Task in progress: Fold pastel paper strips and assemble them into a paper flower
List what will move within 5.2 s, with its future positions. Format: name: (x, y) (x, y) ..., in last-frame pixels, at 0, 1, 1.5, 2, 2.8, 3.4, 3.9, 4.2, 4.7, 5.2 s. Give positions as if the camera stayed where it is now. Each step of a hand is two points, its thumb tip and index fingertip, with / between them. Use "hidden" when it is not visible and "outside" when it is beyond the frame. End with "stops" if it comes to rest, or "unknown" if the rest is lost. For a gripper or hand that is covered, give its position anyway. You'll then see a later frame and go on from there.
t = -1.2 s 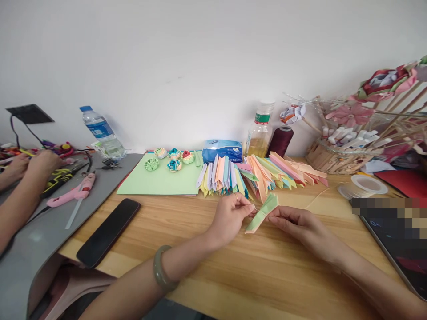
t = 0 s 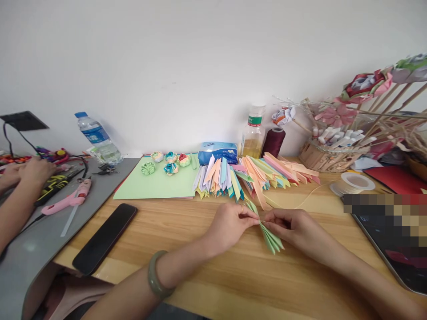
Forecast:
green and peach folded paper bundle: (263, 226) (251, 224) (252, 226) (255, 233) (257, 233) (259, 235) (259, 235) (260, 236) (258, 238) (258, 240)
thin pale yellow string: (306, 198) (300, 203) (299, 204) (299, 204) (299, 200) (304, 203) (299, 205) (299, 205) (294, 201) (295, 202)
left hand: (259, 220)/(261, 221) (242, 217)/(243, 223) (244, 218)/(246, 224) (254, 227)/(253, 231) (258, 227)/(254, 224) (260, 226)/(258, 225) (259, 227)/(254, 225) (260, 229)/(253, 227) (253, 229)/(253, 226) (247, 225)/(254, 226)
right hand: (263, 222)/(264, 231) (263, 229)/(250, 229) (266, 230)/(246, 227) (264, 231)/(253, 233) (274, 221)/(266, 224) (267, 221)/(261, 220) (262, 224)/(258, 227) (269, 225)/(264, 230) (264, 231)/(258, 229) (266, 235)/(263, 233)

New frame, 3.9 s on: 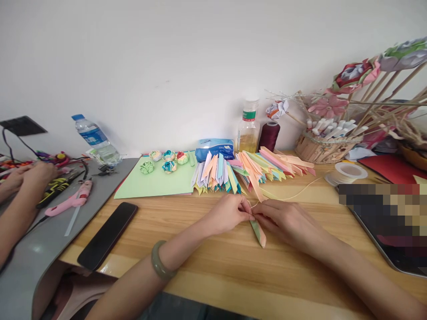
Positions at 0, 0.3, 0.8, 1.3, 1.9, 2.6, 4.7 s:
green and peach folded paper bundle: (256, 226) (257, 227) (255, 229) (255, 230) (254, 229) (254, 222) (246, 227)
left hand: (255, 218)/(251, 217) (257, 220)/(250, 219) (250, 220)/(250, 218) (244, 217)/(250, 218) (246, 213)/(248, 215) (245, 219)/(243, 217) (252, 236)/(239, 236)
right hand: (258, 215)/(254, 218) (266, 216)/(260, 221) (260, 222)/(255, 220) (262, 225)/(259, 224) (258, 218)/(253, 221) (270, 221)/(264, 224) unknown

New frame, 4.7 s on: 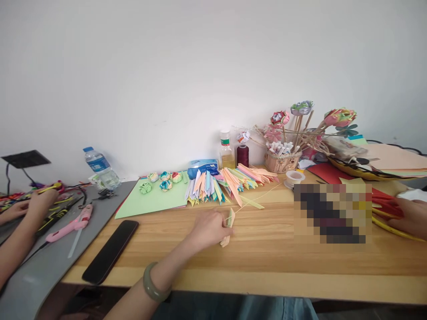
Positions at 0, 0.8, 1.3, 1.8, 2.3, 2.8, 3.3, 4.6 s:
green and peach folded paper bundle: (229, 225) (243, 220) (258, 231) (248, 227) (261, 240) (268, 251) (268, 249) (270, 246)
scissors with red and yellow handles: hidden hidden (301, 267) (290, 271) (293, 268) (296, 257) (296, 256) (292, 252)
left hand: (233, 231)/(224, 232) (243, 231)/(248, 224) (260, 258)/(267, 238) (257, 264)/(249, 219) (267, 268)/(273, 256) (275, 278)/(276, 274) (276, 281)/(274, 271) (281, 274)/(273, 270)

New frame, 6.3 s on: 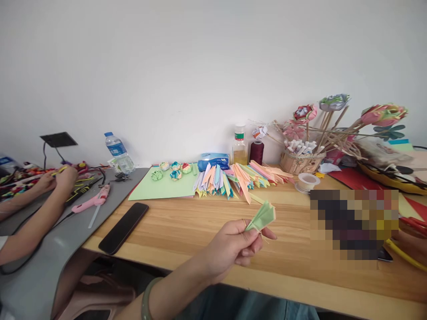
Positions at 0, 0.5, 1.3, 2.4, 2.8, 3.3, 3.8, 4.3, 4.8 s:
green and peach folded paper bundle: (258, 223) (258, 222) (256, 232) (252, 229) (252, 229) (248, 225) (251, 226) (247, 223) (246, 224)
left hand: (264, 230)/(274, 239) (252, 225)/(271, 224) (252, 239)/(256, 215) (249, 231)/(251, 229) (249, 229)/(249, 230) stops

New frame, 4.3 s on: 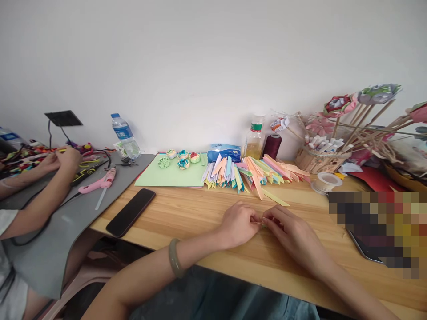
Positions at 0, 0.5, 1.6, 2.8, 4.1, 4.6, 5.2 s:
green and peach folded paper bundle: (260, 220) (258, 220) (252, 220) stops
left hand: (260, 223)/(260, 225) (260, 223)/(258, 225) (254, 216)/(256, 220) (255, 217)/(253, 217) (249, 217)/(251, 219) (249, 217)/(246, 223) (250, 224)/(245, 228)
right hand: (267, 217)/(262, 221) (266, 221)/(263, 225) (257, 209)/(255, 204) (258, 203)/(255, 205) (258, 212)/(252, 216) stops

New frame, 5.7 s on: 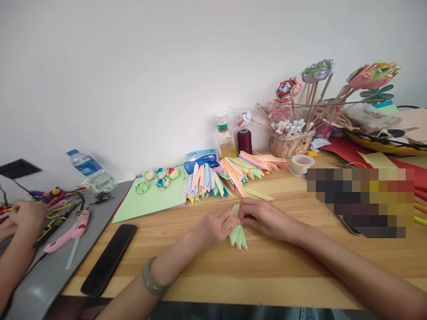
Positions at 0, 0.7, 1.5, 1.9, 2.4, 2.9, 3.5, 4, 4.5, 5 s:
left hand: (235, 224)/(236, 229) (229, 212)/(229, 215) (233, 213)/(233, 219) (238, 217)/(233, 214) (239, 220)/(239, 219) (237, 218)/(236, 219) (236, 218)/(232, 219) (235, 223)/(233, 219) (231, 218)/(234, 221) (227, 216)/(229, 223)
right hand: (241, 218)/(241, 224) (242, 217)/(245, 223) (241, 216)/(244, 224) (240, 214)/(243, 222) (240, 213)/(244, 218) (238, 210)/(232, 212) (243, 218)/(244, 222) (241, 219)/(238, 223) (237, 213)/(233, 219) (243, 217)/(242, 222)

